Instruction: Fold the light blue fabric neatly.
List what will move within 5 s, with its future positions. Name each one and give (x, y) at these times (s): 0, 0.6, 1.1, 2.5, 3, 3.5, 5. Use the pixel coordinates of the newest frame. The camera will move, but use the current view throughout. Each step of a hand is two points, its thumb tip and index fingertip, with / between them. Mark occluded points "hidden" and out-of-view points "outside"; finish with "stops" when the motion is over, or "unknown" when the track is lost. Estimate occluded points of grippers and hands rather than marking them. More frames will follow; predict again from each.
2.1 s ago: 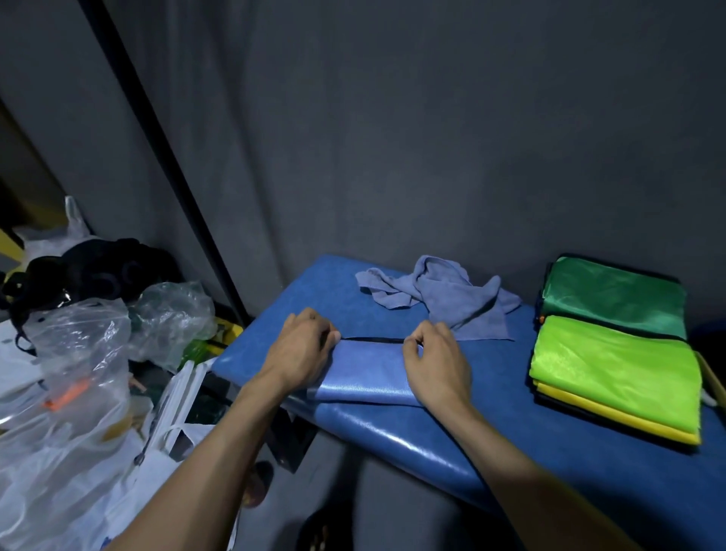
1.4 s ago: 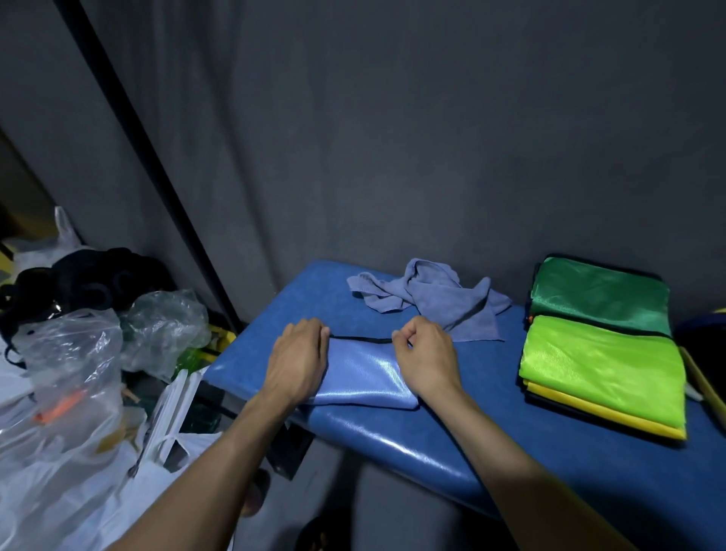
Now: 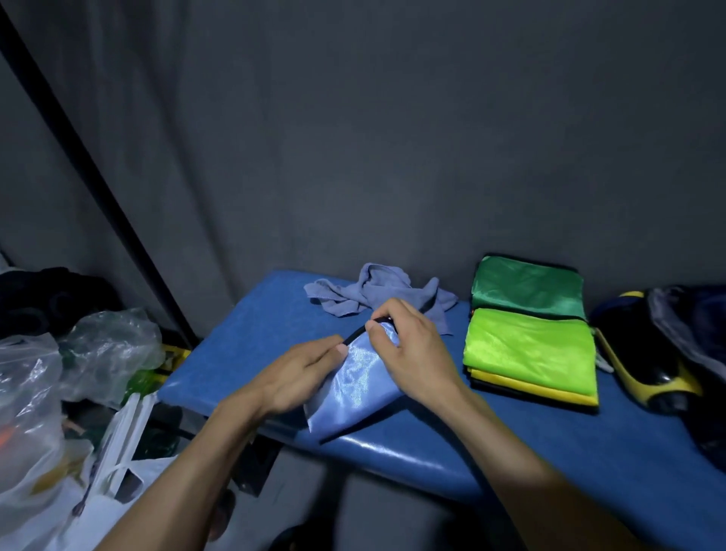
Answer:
light blue satin fabric: (354, 384) (529, 341) (528, 353) (578, 436) (566, 437) (641, 480) outside
lime and yellow folded fabric stack: (531, 356) (531, 356) (536, 387) (602, 478) (643, 399) (725, 406) outside
left hand: (348, 346)/(328, 367) (521, 303)/(514, 306) (525, 313)/(476, 319) (622, 417)/(581, 359) (584, 424)/(563, 401) (653, 431)/(633, 418) outside
right hand: (372, 325)/(377, 330) (571, 303)/(581, 313) (563, 311)/(573, 348) (624, 400)/(653, 417) (626, 410)/(662, 401) outside outside

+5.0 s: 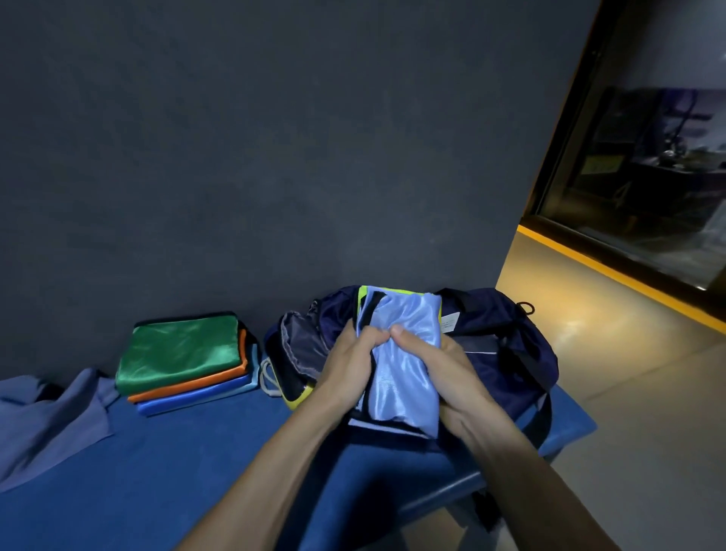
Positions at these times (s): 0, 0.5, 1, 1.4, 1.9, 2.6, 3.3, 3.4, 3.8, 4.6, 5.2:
light blue satin fabric: (399, 364) (407, 348) (412, 337) (414, 349) (403, 345) (399, 349) (387, 336) (388, 332) (383, 321) (375, 336) (374, 336)
lime and yellow folded fabric stack: (370, 295) (374, 325) (378, 346) (376, 360) (394, 375) (426, 385) (423, 385) hidden hidden hidden hidden
navy duffel bag: (476, 347) (413, 391) (417, 379) (423, 391) (428, 382) stops
left hand: (388, 329)/(394, 334) (393, 388)/(397, 371) (387, 377)/(383, 380) (363, 320)/(366, 292) (372, 266)/(362, 283) (400, 363)/(384, 335) (407, 416)/(394, 392) (409, 397)/(405, 379) (413, 372)/(411, 356) (347, 299)/(347, 286) (362, 286)/(363, 277)

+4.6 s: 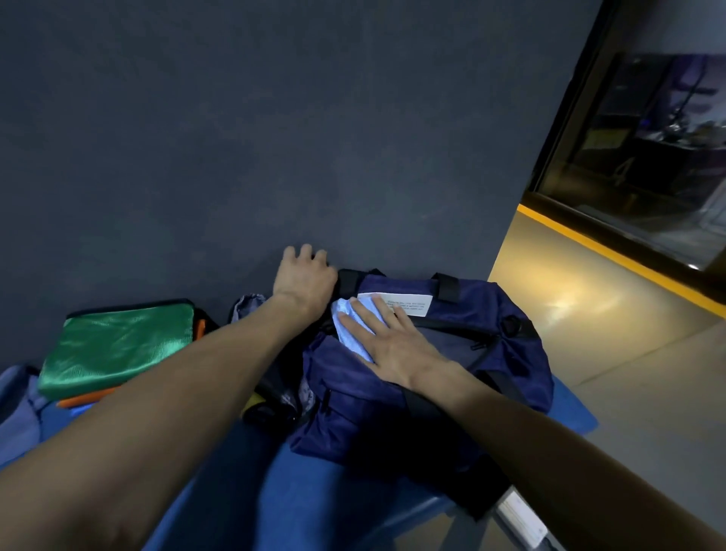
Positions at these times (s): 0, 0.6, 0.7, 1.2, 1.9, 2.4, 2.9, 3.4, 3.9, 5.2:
light blue satin fabric: (356, 326) (355, 326) (370, 344) (381, 342) stops
green, orange and blue folded fabric stack: (119, 349) (119, 349) (119, 349) (119, 349) (119, 349) (90, 362) (244, 395) (485, 340) (440, 334) (430, 343)
navy duffel bag: (414, 384) (412, 380) (410, 383) (424, 374) (424, 374) (424, 374) (424, 374) (393, 387) (390, 385) (397, 381)
left hand: (324, 284)/(325, 268) (339, 269)/(341, 258) (363, 293)/(368, 285) (305, 312)/(330, 303) (121, 349)/(146, 332) (84, 325)/(81, 306) (263, 299)/(279, 306) (379, 342)/(376, 310) (383, 347)/(378, 299) (349, 308)/(321, 291)
right hand: (357, 349)/(341, 311) (358, 350)/(346, 321) (365, 357)/(351, 333) (354, 318)/(342, 311) (136, 363)/(168, 382) (102, 348)/(167, 341) (263, 340)/(271, 307) (479, 309)/(458, 313) (440, 322)/(424, 328) (408, 320)/(414, 315)

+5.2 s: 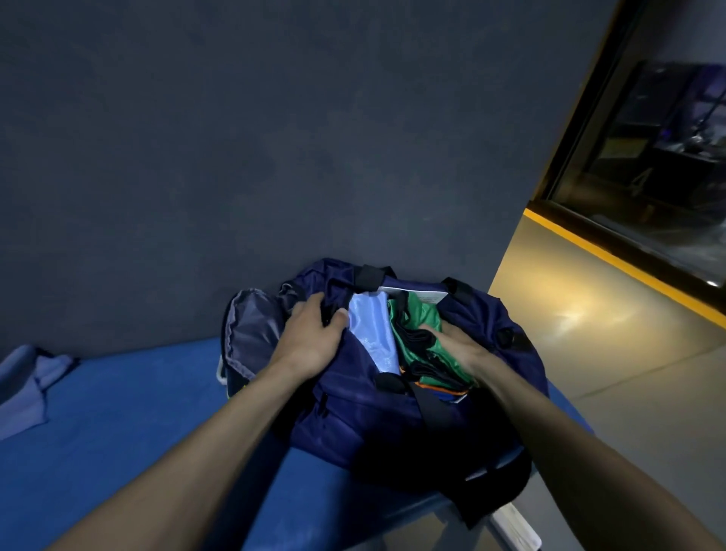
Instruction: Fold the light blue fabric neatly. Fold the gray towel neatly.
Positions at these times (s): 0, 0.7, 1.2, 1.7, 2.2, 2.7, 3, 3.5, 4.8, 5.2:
navy duffel bag: (391, 381) (396, 377) (396, 377) (405, 383) stops
gray-blue towel: (26, 386) (26, 386) (26, 386) (26, 386) (26, 386) (26, 386) (5, 382) (138, 391) (153, 375) (136, 413)
left hand: (346, 306)/(321, 287) (403, 318)/(407, 308) (416, 338)/(428, 313) (430, 356)/(429, 323) (410, 346)/(411, 329) (82, 392)/(88, 384) outside outside outside unknown
right hand: (406, 321)/(413, 316) (406, 330)/(423, 299) (393, 357)/(413, 311) (467, 343)/(491, 360) (438, 324)/(437, 309) (99, 390)/(101, 384) (53, 432)/(56, 425) outside (256, 125)/(235, 124) (137, 236)/(150, 234)

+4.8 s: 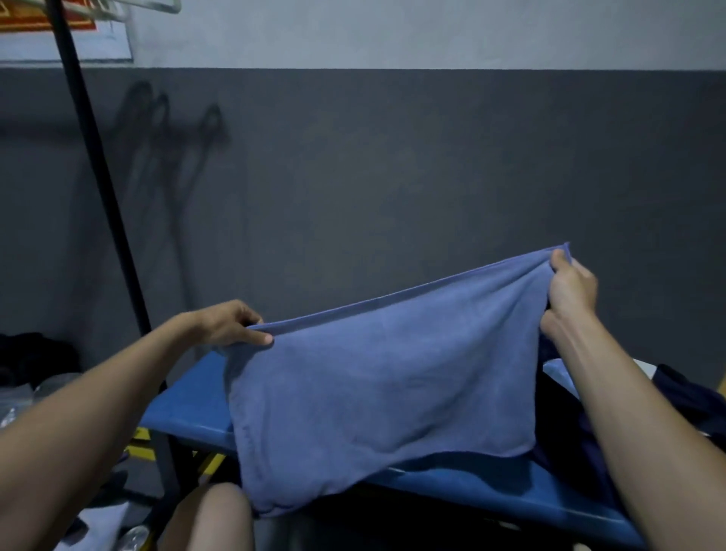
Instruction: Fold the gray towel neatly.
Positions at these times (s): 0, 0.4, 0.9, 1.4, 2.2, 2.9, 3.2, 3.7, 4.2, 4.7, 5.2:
gray-blue towel: (391, 381) (377, 401) (374, 417) (393, 398) (391, 412) (389, 405) (418, 360) (404, 356) (455, 364) (432, 359) (423, 353)
left hand: (273, 345)/(259, 349) (257, 311)/(247, 335) (325, 322)/(328, 330) (373, 314)/(373, 314) (393, 288)/(384, 290) (391, 368)/(381, 373) (367, 393)/(345, 393) (332, 306)/(306, 318) (371, 381)/(370, 386) (381, 360)/(381, 359) (345, 350)/(333, 359)
right hand: (553, 250)/(542, 249) (491, 283)/(489, 283) (430, 299)/(428, 300) (405, 293)/(404, 282) (395, 298)/(391, 293) (428, 267)/(425, 265) (449, 238)/(447, 236) (467, 256)/(463, 257) (438, 259)/(432, 254) (416, 253)/(409, 250) (446, 235)/(439, 233)

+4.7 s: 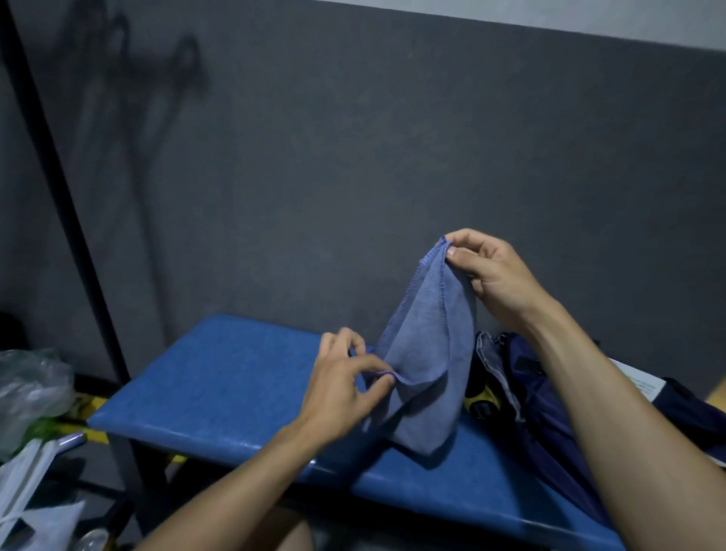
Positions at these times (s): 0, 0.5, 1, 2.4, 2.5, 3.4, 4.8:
gray-blue towel: (425, 352) (415, 345) (370, 326) (381, 325) (365, 376) (359, 410) (355, 394)
left hand: (391, 374)/(390, 372) (349, 362)/(334, 369) (315, 257)/(303, 252) (296, 300)/(296, 307) (290, 369)/(284, 373) (296, 369)/(293, 376) (331, 345)/(323, 344)
right hand: (445, 252)/(437, 249) (480, 232)/(474, 231) (495, 295)/(492, 292) (470, 326)/(470, 333) (453, 388)/(454, 394) (433, 385)/(439, 391) (372, 370)/(374, 351)

